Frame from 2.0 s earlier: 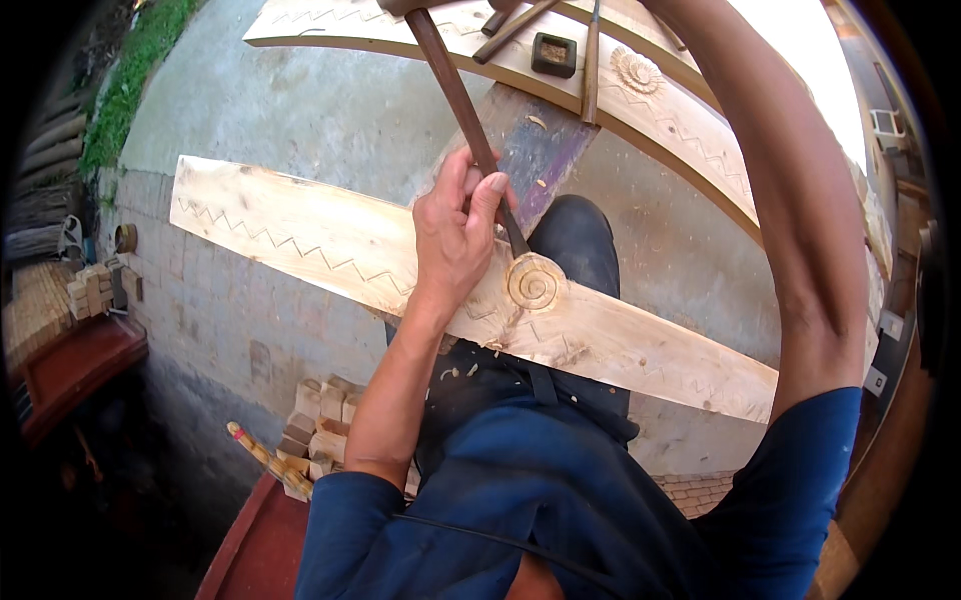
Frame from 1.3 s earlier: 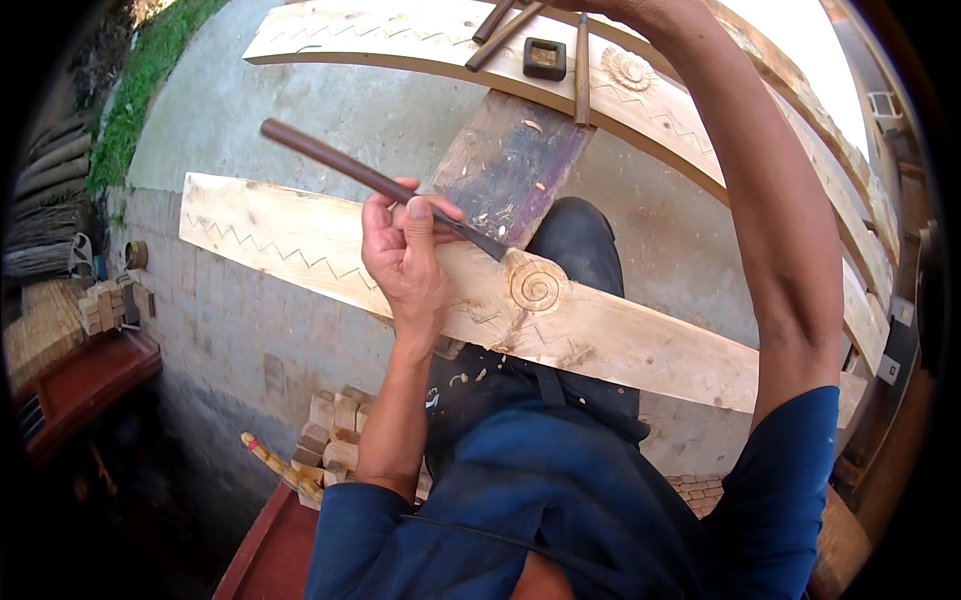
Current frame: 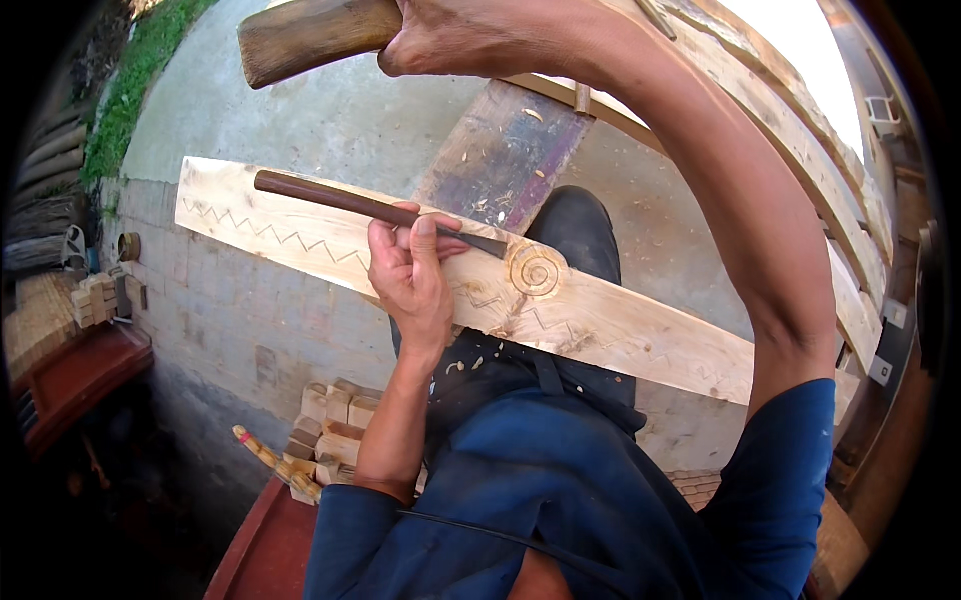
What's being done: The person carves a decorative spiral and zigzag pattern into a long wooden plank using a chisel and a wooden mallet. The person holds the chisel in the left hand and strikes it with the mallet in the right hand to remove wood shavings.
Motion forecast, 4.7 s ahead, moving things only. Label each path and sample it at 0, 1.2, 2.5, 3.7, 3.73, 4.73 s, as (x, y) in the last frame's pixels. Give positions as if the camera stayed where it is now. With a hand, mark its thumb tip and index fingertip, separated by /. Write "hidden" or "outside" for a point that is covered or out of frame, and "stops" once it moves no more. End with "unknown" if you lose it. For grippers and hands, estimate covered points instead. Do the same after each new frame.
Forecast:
wooden-handled chisel: (381, 211) (380, 212) (386, 206) (418, 196) (439, 208) (413, 162)
wooden mallet: (345, 30) (233, 155) (247, 159) (208, 110) (206, 102) (283, 48)
left hand: (422, 217)/(416, 207) (445, 224)/(436, 214) (444, 216)/(440, 211) (464, 224)/(464, 210) (459, 224)/(463, 209) (451, 181)/(449, 175)
right hand: (404, 24)/(348, 3) (246, 102)/(234, 111) (239, 101)/(229, 106) (252, 76)/(228, 82) (258, 67)/(230, 73) (335, 32)/(303, 31)

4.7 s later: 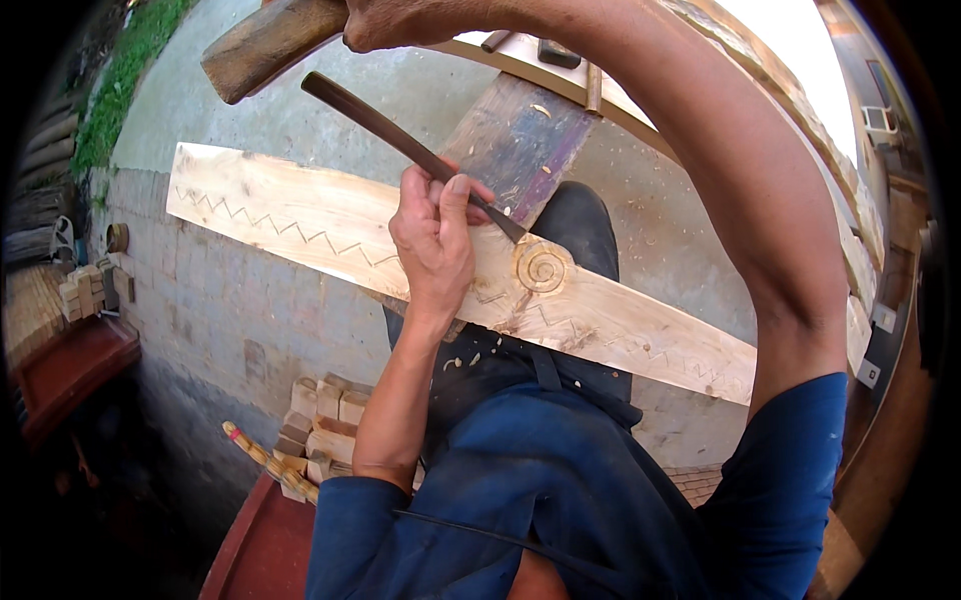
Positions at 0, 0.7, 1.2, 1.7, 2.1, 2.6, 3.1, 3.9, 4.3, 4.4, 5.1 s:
wooden-handled chisel: (419, 154) (428, 144) (429, 145) (434, 145) (437, 147) (406, 200) (373, 264) (375, 264) (385, 254) (375, 265) (386, 258)
wooden mallet: (293, 30) (287, 44) (293, 41) (284, 38) (336, 43) (327, 21) (322, 93) (164, 216) (155, 233) (228, 264) (175, 214)
left hand: (458, 174)/(455, 168) (466, 169)/(464, 164) (469, 168)/(466, 164) (472, 170)/(472, 167) (474, 172)/(472, 169) (427, 202)/(428, 191) (405, 256)/(399, 248) (426, 255)/(413, 247) (434, 252)/(423, 245) (430, 253)/(419, 247) (438, 254)/(426, 248)
right hand: (349, 16)/(314, 14) (339, 19)/(311, 18) outside outside (389, 4)/(367, 6) outside (375, 79)/(343, 76) (209, 171)/(193, 174) (226, 191)/(220, 186) (214, 197)/(212, 191) (213, 220)/(222, 209)

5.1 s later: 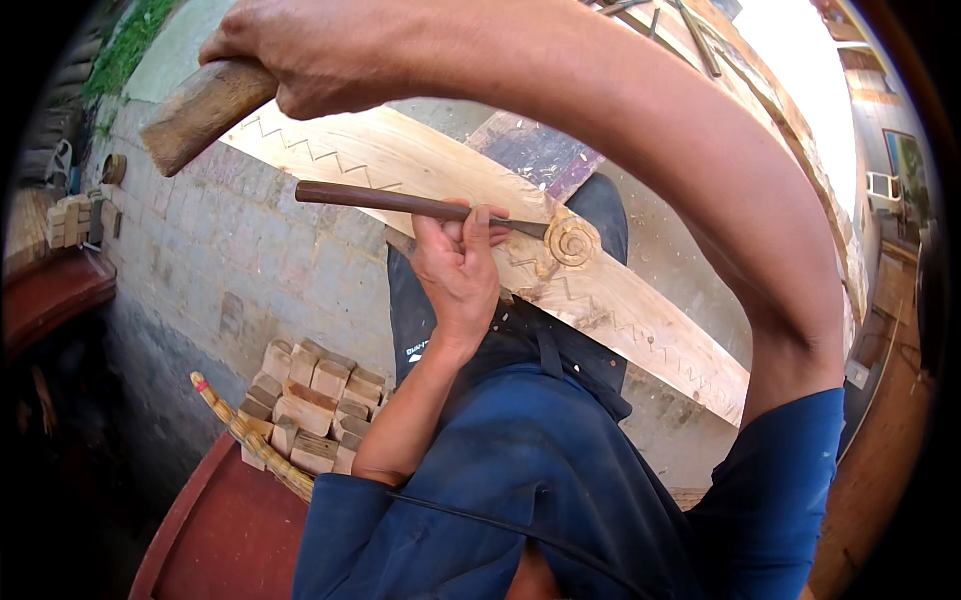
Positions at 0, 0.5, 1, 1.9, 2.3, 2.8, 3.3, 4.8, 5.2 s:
wooden-handled chisel: (422, 206) (427, 206) (410, 285) (419, 273) (403, 283) (374, 294) (347, 305) (441, 305) (436, 311)
wooden mallet: (228, 96) (250, 154) (307, 146) (268, 230) (210, 318) (279, 267) (265, 274) (384, 250) (300, 366)
left hand: (477, 210)/(464, 203) (483, 207)/(468, 204) (445, 273)/(439, 264) (463, 255)/(450, 254) (473, 263)/(467, 266) (472, 264)/(453, 257) (484, 272)/(471, 257) (483, 282)/(463, 283) (489, 284)/(470, 276)
right hand: (268, 113)/(279, 106) (272, 132)/(256, 117) (330, 111)/(288, 124) (288, 195)/(259, 209) (227, 280)/(210, 296) (278, 286)/(268, 281) (241, 281)/(234, 288) (388, 280)/(365, 275) (311, 383)/(291, 380)

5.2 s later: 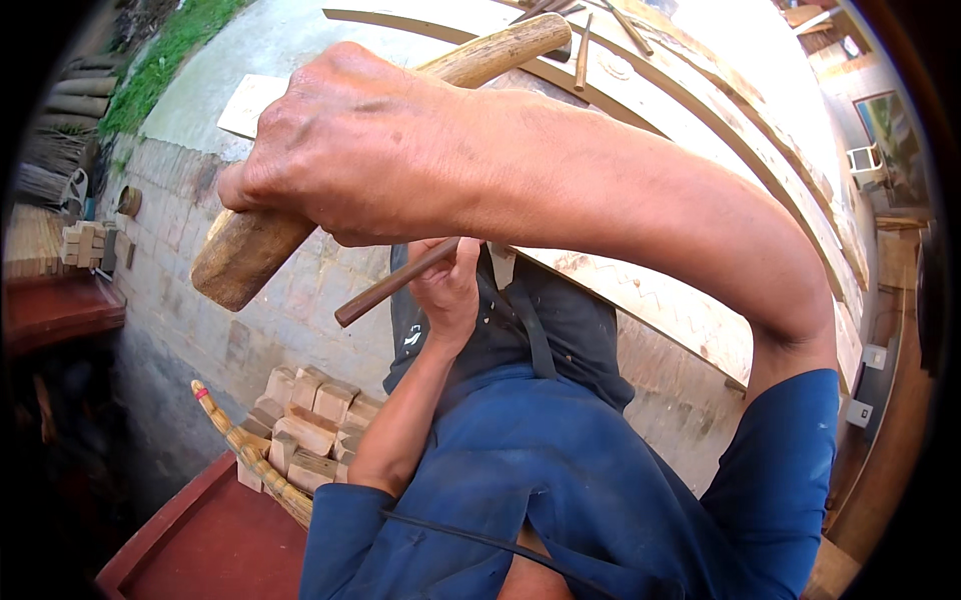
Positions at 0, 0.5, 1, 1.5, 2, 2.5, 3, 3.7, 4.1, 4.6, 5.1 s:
wooden-handled chisel: (423, 262) (401, 281) (383, 296) (385, 303) (386, 309) (434, 288) (409, 247) (458, 245) (494, 175) (632, 335) (653, 261)
wooden mallet: (293, 210) (322, 286) (300, 291) (319, 276) (305, 322) (336, 256) (362, 146) (402, 109) (664, 201) (703, 289) (706, 333)
left hand: (471, 235)/(453, 228) (487, 254)/(446, 231) (485, 254)/(449, 234) (492, 265)/(461, 242) (497, 263)/(456, 241) (496, 251)/(472, 242) (439, 225)/(429, 227) (501, 256)/(498, 255) (513, 209)/(512, 192) (619, 330)/(617, 310) (665, 281)/(661, 253)
right hand: (298, 231)/(282, 224) (271, 333)/(255, 326) (287, 338)/(272, 328) (288, 336)/(273, 324) (305, 337)/(290, 325) (357, 236)/(318, 238) (405, 114)/(368, 81) (505, 74)/(508, 26) (661, 214)/(680, 176) (685, 291)/(706, 275) (719, 313)/(703, 301)

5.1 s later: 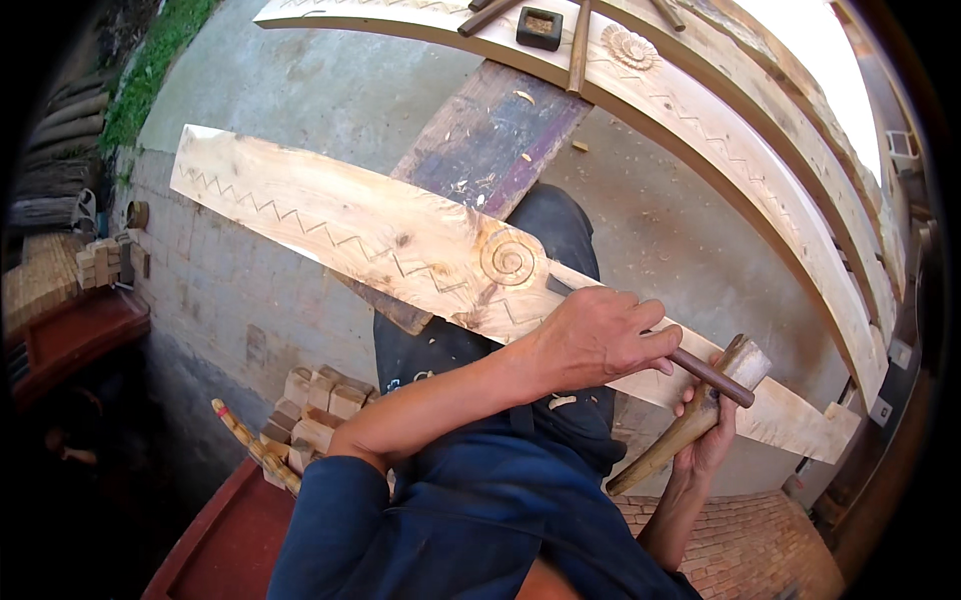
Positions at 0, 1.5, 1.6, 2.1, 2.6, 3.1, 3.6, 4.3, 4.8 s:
wooden-handled chisel: (653, 345) (644, 325) (643, 323) (642, 321) (632, 330) (662, 285) (665, 270) (662, 257) (659, 257)
wooden mallet: (712, 400) (738, 401) (748, 401) (736, 398) (738, 399) (746, 378) (756, 361) (798, 272) (799, 278)
left hand: (663, 372)/(665, 338) (663, 350)/(642, 326) (662, 349)/(639, 325) (661, 347)/(638, 323) (655, 351)/(639, 327) (690, 305)/(667, 289) (692, 285)/(664, 273) (687, 273)/(660, 262) (682, 270)/(657, 262)
right hand: (731, 384)/(717, 358) (724, 394)/(765, 381) (728, 395)/(767, 384) (720, 396)/(750, 383) (717, 391)/(750, 379) (725, 374)/(751, 356) (736, 355)/(760, 338) (778, 274)/(800, 250) (766, 280)/(786, 248)

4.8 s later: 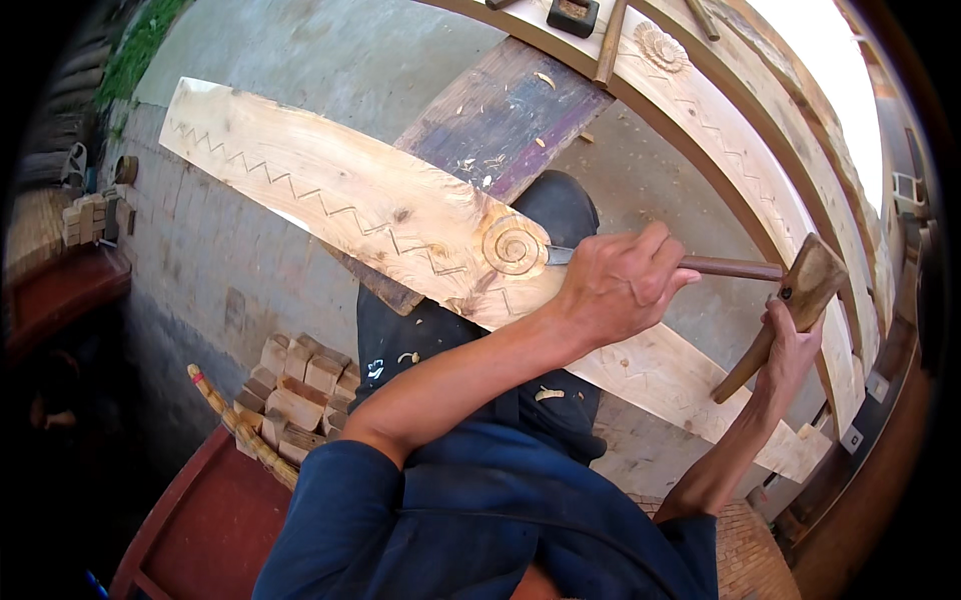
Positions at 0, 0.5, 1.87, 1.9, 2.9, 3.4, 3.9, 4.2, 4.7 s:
wooden-handled chisel: (665, 262) (662, 260) (488, 282) (464, 301) (459, 317) (458, 313) (459, 209) (463, 204) (478, 207)
wooden mallet: (796, 303) (773, 302) (680, 340) (674, 337) (681, 325) (684, 317) (691, 308) (689, 308) hidden
long plank with spiral and zigzag carving: (466, 253) (466, 253) (446, 235) (436, 239) (437, 245) (442, 234) (433, 235) (442, 232) (444, 230)
left hand: (686, 279)/(663, 268) (683, 276)/(660, 265) (482, 297)/(465, 268) (481, 311)/(462, 283) (474, 322)/(454, 309) (474, 318)/(453, 308) (483, 211)/(459, 203) (484, 208)/(460, 200) (498, 216)/(471, 211)
right hand: (764, 300)/(787, 271) (752, 307)/(767, 283) (663, 340)/(711, 316) (664, 342)/(708, 317) (618, 337)/(617, 308) (580, 310)/(592, 264) (609, 295)/(610, 261) (601, 278)/(613, 254) (583, 276)/(599, 250)

